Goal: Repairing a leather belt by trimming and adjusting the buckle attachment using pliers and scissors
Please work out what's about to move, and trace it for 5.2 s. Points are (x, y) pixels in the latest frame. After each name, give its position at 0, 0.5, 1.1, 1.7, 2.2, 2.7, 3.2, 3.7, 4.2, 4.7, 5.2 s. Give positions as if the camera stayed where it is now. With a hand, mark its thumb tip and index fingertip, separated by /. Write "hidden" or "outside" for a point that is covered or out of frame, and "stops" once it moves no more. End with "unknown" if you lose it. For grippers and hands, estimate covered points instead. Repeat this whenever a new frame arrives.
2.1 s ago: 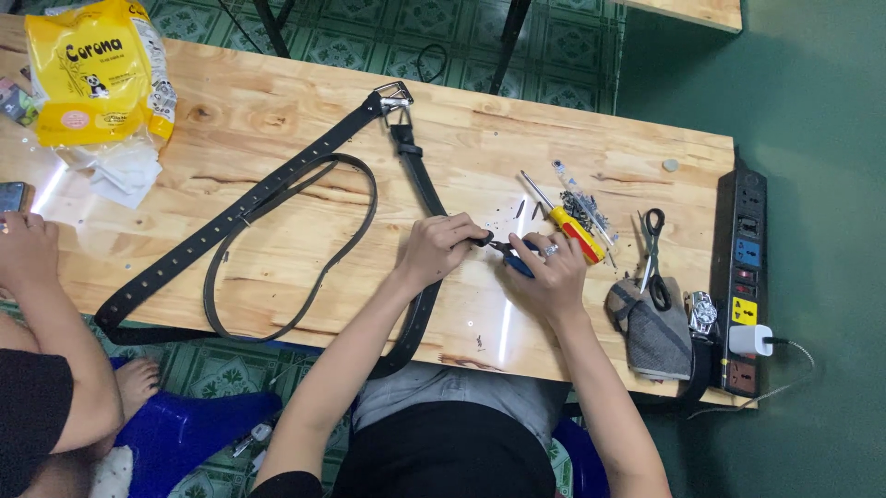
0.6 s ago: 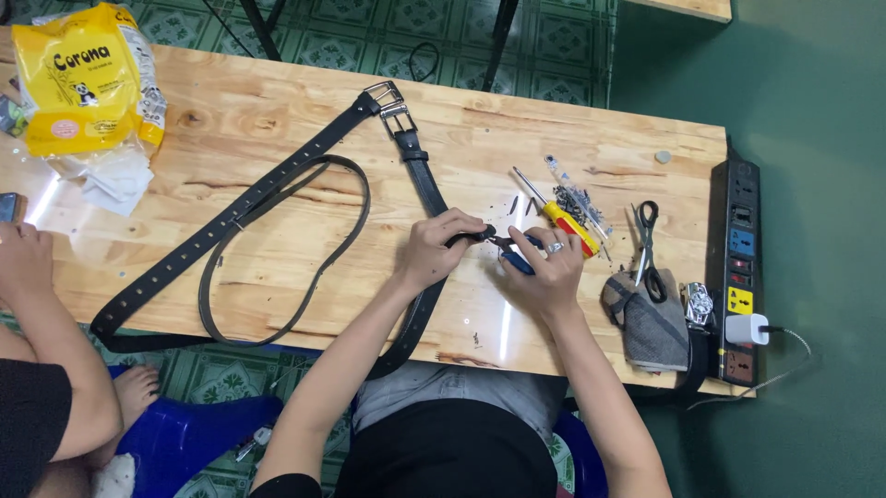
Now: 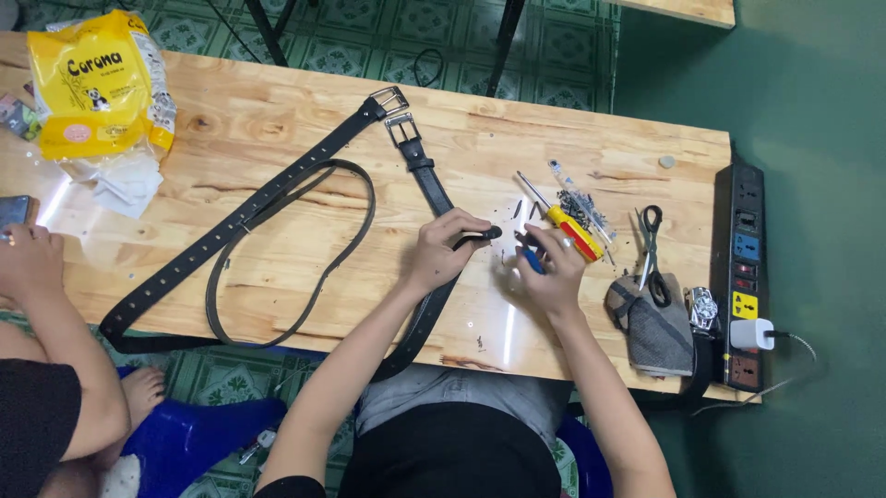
plain black leather belt: (436, 297) (436, 298) (438, 298) (438, 297) (440, 277) (460, 230) (440, 274) (436, 262) (452, 262) (463, 261) (465, 265)
left hand: (490, 239)/(490, 228) (488, 239)/(491, 230) (495, 239)/(494, 231) (478, 235)/(475, 224) (459, 227)/(448, 205) (468, 244)/(462, 234) (471, 226)/(474, 235) (449, 215)/(459, 229) (452, 225)/(456, 241) (464, 242)/(460, 261) (471, 267)/(462, 261)
right hand: (519, 249)/(523, 230) (513, 250)/(515, 229) (515, 252)/(515, 235) (520, 248)/(527, 226) (510, 252)/(517, 226) (514, 253)/(520, 228) (514, 251)/(519, 225) (504, 252)/(518, 232) (449, 255)/(478, 203) (460, 261)/(464, 227) (462, 265)/(460, 250)

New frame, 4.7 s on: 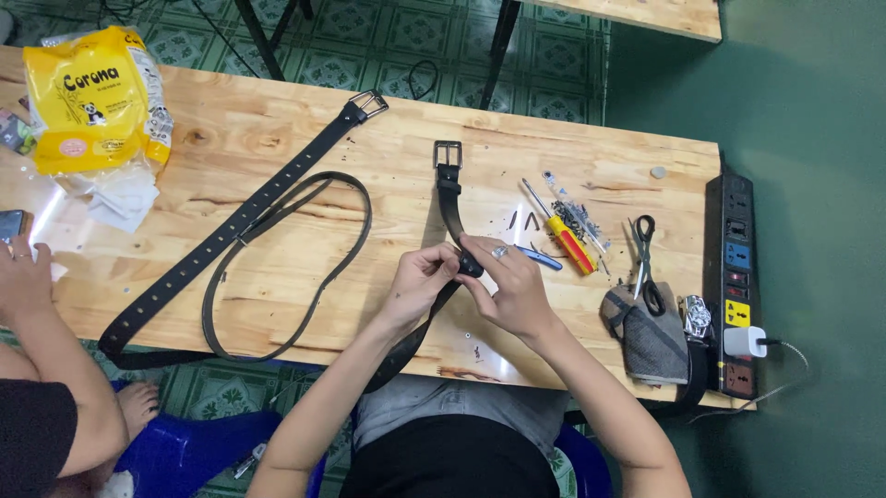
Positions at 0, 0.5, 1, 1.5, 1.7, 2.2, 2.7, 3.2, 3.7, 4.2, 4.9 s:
plain black leather belt: (460, 274) (462, 278) (470, 278) (477, 269) (471, 268) (469, 275) (472, 276) (478, 280) (479, 287) stops
blue-handled cutting pliers: (536, 256) (536, 256) (536, 256) (519, 255) (523, 259) (492, 314) (494, 318) (504, 317) (511, 313) (499, 326) (516, 313)
left hand: (460, 255)/(457, 274) (468, 280)/(459, 275) (475, 295)/(476, 258) (481, 273)/(467, 270) (474, 270)/(468, 270) (470, 280)/(463, 284) (471, 283)/(468, 287) (479, 289)/(472, 293) (478, 290)/(475, 290) (479, 292)/(476, 296) (483, 296)/(477, 294)
right hand: (457, 274)/(460, 241) (459, 279)/(456, 263) (475, 285)/(476, 274) (516, 286)/(531, 268) (523, 288)/(534, 260) (505, 312)/(471, 315) (506, 307)/(480, 335) (513, 314)/(494, 333) (520, 313)/(491, 322) (516, 320)/(484, 339) (529, 317)/(501, 310)

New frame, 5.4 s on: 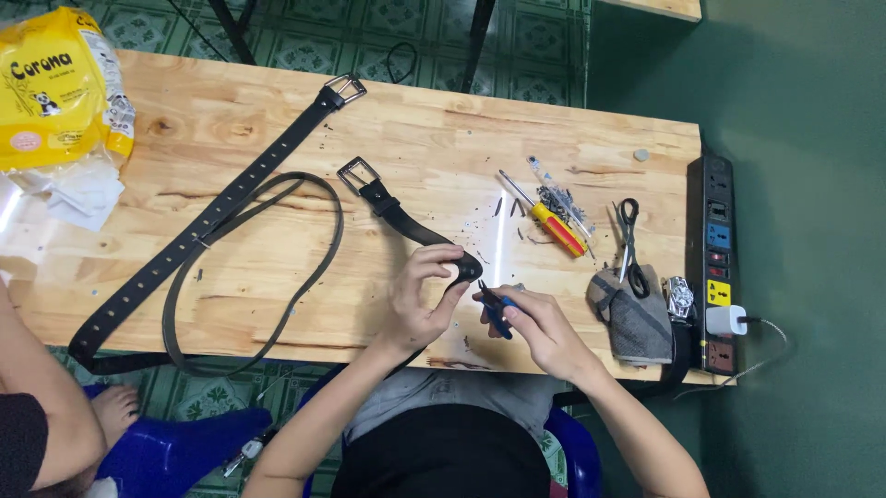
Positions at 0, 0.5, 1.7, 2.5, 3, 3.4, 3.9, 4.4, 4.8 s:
plain black leather belt: (468, 268) (468, 275) (475, 267) (462, 265) (467, 266) (485, 274) (486, 283) stops
blue-handled cutting pliers: (496, 307) (505, 305) (517, 268) (500, 287) (500, 287) (510, 291) (522, 297) stops
left hand: (468, 278)/(450, 277) (479, 287)/(488, 279) (469, 286)/(446, 239) (453, 275)/(460, 269) (461, 275)/(466, 265) (473, 276)/(484, 276) stops
right hand: (508, 305)/(478, 307) (512, 305)/(489, 298) (473, 275)/(492, 261) (496, 294)/(499, 257) (502, 293)/(509, 256) (511, 300)/(513, 262) (511, 306)/(511, 278) (507, 303)/(508, 269) (515, 307)/(513, 268)

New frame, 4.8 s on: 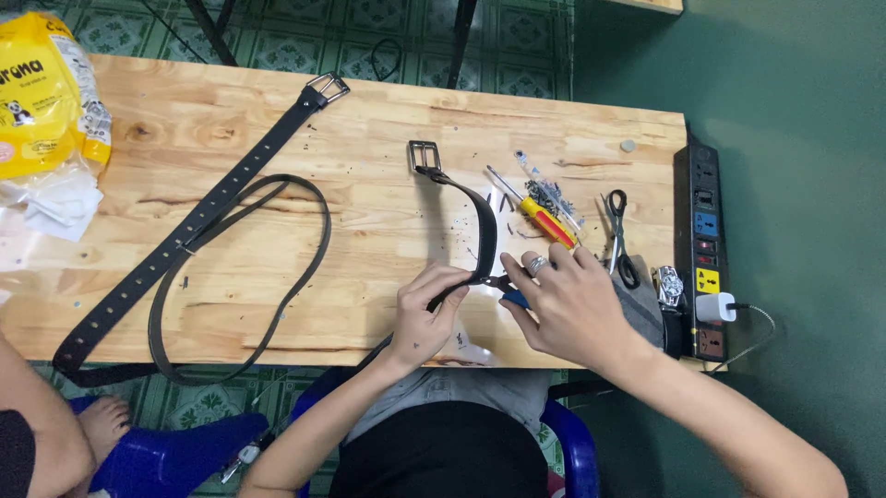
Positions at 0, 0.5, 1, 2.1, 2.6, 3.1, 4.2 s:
plain black leather belt: (475, 278) (459, 257) (447, 264) (445, 300) stops
blue-handled cutting pliers: (509, 290) (515, 262) (496, 260) (536, 327) stops
left hand: (467, 280)/(476, 275) (453, 261)/(461, 252) (467, 260)/(461, 234) (483, 385)/(510, 331) (489, 411)/(514, 348) (498, 419)/(524, 348) (525, 435)/(550, 330)
right hand: (508, 302)/(504, 263) (496, 261)/(485, 244) (487, 268)/(498, 239) outside/(513, 351) outside/(526, 365) outside/(538, 356) (518, 459)/(539, 332)

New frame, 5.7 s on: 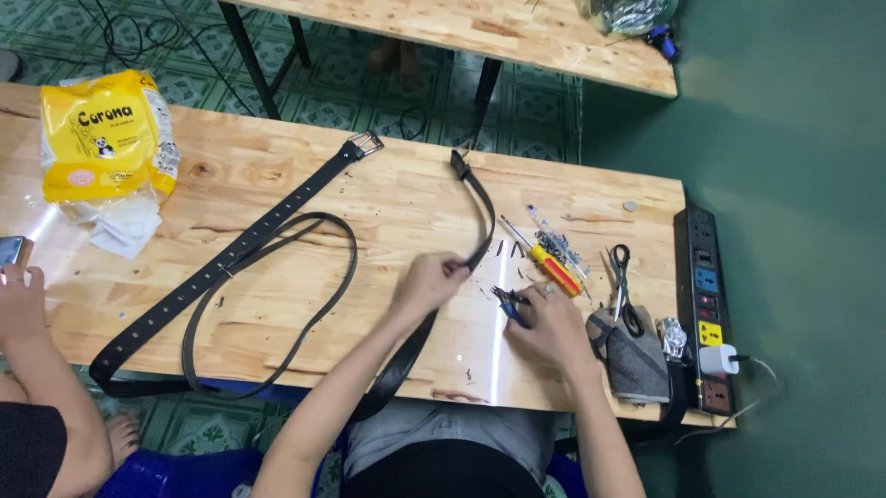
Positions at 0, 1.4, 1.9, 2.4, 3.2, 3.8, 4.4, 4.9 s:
blue-handled cutting pliers: (511, 303) (509, 278) (510, 278) (502, 287) (499, 284) (496, 280) (508, 276) (506, 276)
left hand: (467, 276)/(468, 269) (454, 259)/(463, 256) (458, 255)/(463, 254) (472, 265)/(471, 260) (474, 271)/(472, 266) (469, 268)/(470, 267) (469, 257)/(469, 272) (470, 260)/(470, 274)
right hand: (511, 321)/(518, 298) (504, 288)/(504, 265) (507, 288)/(507, 264) (501, 296)/(495, 273) (497, 295)/(491, 273) (494, 296)/(488, 279) (506, 290)/(502, 270) (506, 292)/(503, 270)

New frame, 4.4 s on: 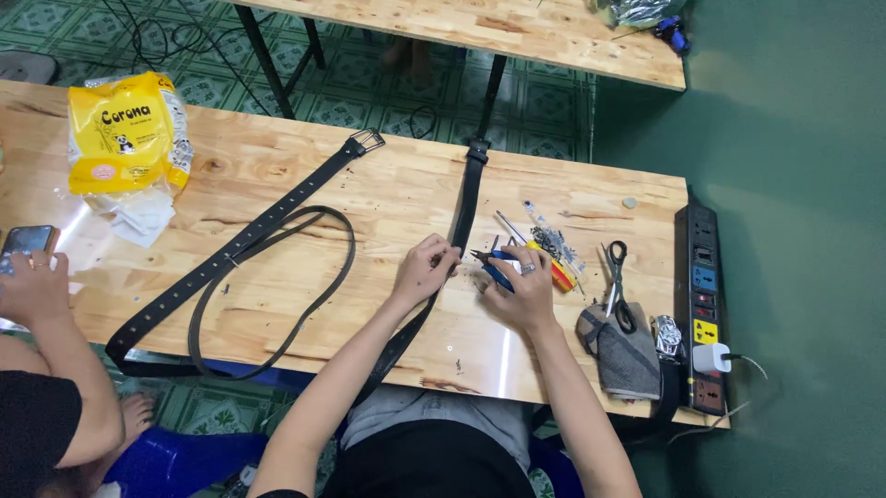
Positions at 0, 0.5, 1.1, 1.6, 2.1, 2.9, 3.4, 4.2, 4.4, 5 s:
left hand: (457, 248)/(458, 263) (459, 251)/(458, 265) (450, 260)/(444, 235) (444, 243)/(450, 244) (448, 248)/(453, 246) (443, 259)/(449, 254) (451, 266)/(454, 258) (458, 269)/(452, 269) (459, 269)/(459, 266) (459, 266)/(464, 263)

